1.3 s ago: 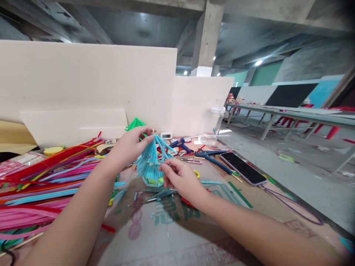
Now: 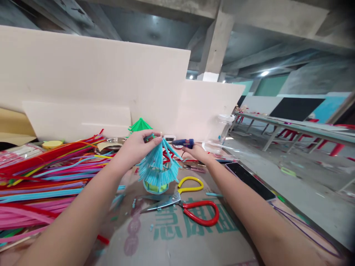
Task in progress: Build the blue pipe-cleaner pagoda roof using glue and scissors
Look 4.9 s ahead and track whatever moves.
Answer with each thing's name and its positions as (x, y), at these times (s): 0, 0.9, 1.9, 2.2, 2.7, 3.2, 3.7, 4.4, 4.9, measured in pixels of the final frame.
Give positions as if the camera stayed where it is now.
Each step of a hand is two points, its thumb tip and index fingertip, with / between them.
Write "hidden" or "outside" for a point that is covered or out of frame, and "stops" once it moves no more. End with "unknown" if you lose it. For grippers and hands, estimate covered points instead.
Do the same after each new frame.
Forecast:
dark blue hot glue gun: (184, 143) (195, 143) (193, 146) (193, 146) (192, 147) (192, 146) (192, 147) (192, 148) (192, 150)
right hand: (182, 148)/(183, 147) (188, 150)/(192, 151) (182, 154)/(189, 150) (182, 154)/(189, 150) (185, 155)/(186, 154) (186, 155)/(188, 150) (186, 154)/(186, 146) (185, 156)/(186, 145) (185, 161)/(184, 147)

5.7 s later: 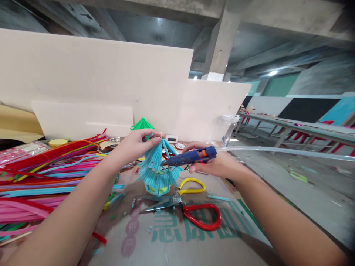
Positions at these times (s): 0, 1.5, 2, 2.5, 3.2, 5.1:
dark blue hot glue gun: (191, 157) (192, 158) (196, 161) (199, 161) (200, 161) (183, 141)
left hand: (163, 139)/(162, 139) (163, 139)/(162, 139) (163, 139)/(162, 139) (163, 140)/(161, 140) (163, 141)/(161, 140) (138, 114)/(142, 123)
right hand: (187, 170)/(182, 154) (189, 170)/(183, 154) (189, 171)/(187, 158) (188, 171)/(186, 154) (188, 171)/(186, 154) (182, 147)/(184, 147)

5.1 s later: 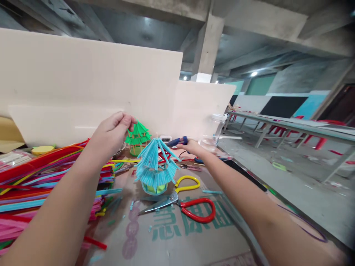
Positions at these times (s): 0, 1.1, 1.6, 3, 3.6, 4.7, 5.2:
dark blue hot glue gun: (177, 142) (182, 149) stops
left hand: (133, 118)/(137, 126) (156, 131)/(156, 131) (166, 141)/(166, 138) (165, 142)/(165, 140) (166, 142)/(166, 138) (161, 142)/(163, 141) (164, 144)/(163, 143)
right hand: (177, 147)/(179, 147) (190, 149)/(192, 153) (166, 169)/(170, 174) (168, 169)/(164, 174) (169, 170)/(172, 173) (168, 171)/(171, 178) (164, 173)/(166, 179)

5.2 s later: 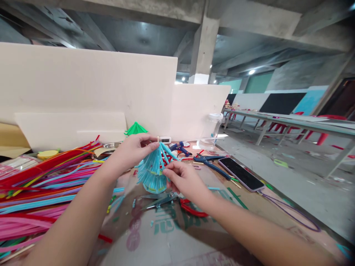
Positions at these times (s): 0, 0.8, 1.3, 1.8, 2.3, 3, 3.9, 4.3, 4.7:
short blue pipe-cleaner strip: (161, 158) (160, 160) (160, 161) (160, 159) (161, 162) (159, 162) (160, 165) stops
left hand: (162, 143)/(161, 143) (160, 146)/(160, 144) (160, 148)/(160, 145) (161, 147)/(160, 144) (162, 149)/(163, 146) (158, 153)/(158, 144) (161, 155)/(160, 146) stops
right hand: (163, 171)/(165, 176) (160, 172)/(164, 185) (179, 154)/(178, 154) (174, 162)/(172, 163) (167, 172)/(163, 164) (164, 174)/(166, 185) (159, 173)/(159, 185) (163, 170)/(156, 183) (160, 172)/(160, 184)

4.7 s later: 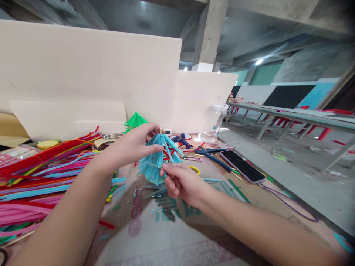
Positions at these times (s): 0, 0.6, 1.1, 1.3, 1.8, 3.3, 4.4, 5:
blue pipe-cleaner pagoda: (156, 159) (157, 159) (156, 159) (156, 158) (156, 158) (158, 157) (156, 159) (149, 154)
left hand: (164, 147)/(162, 136) (164, 147)/(162, 136) (163, 145)/(160, 136) (162, 141)/(160, 135) (163, 139)/(159, 136) (148, 125)/(145, 128) (159, 128)/(158, 131) (150, 123)/(150, 126)
right hand: (162, 163)/(161, 175) (161, 164)/(157, 175) (162, 163)/(157, 176) (163, 163)/(158, 177) (161, 165)/(155, 177) (184, 153)/(176, 155) (177, 170)/(171, 164) (177, 171)/(173, 166)

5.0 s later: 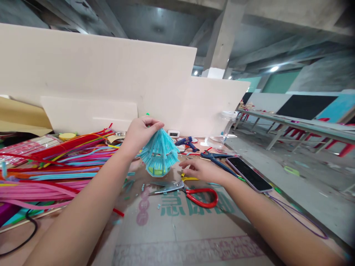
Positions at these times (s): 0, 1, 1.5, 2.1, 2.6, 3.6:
blue pipe-cleaner pagoda: (159, 153) (163, 151) (168, 148) (166, 151) stops
left hand: (163, 124)/(162, 127) (157, 137)/(155, 142) (159, 134)/(158, 137) (162, 133)/(161, 137) (170, 136)/(171, 126) (144, 111)/(145, 112)
right hand: (183, 171)/(179, 166) (173, 164)/(173, 167) (175, 161)/(176, 162) (172, 169)/(171, 172) (173, 169)/(171, 174) (178, 170)/(175, 173)

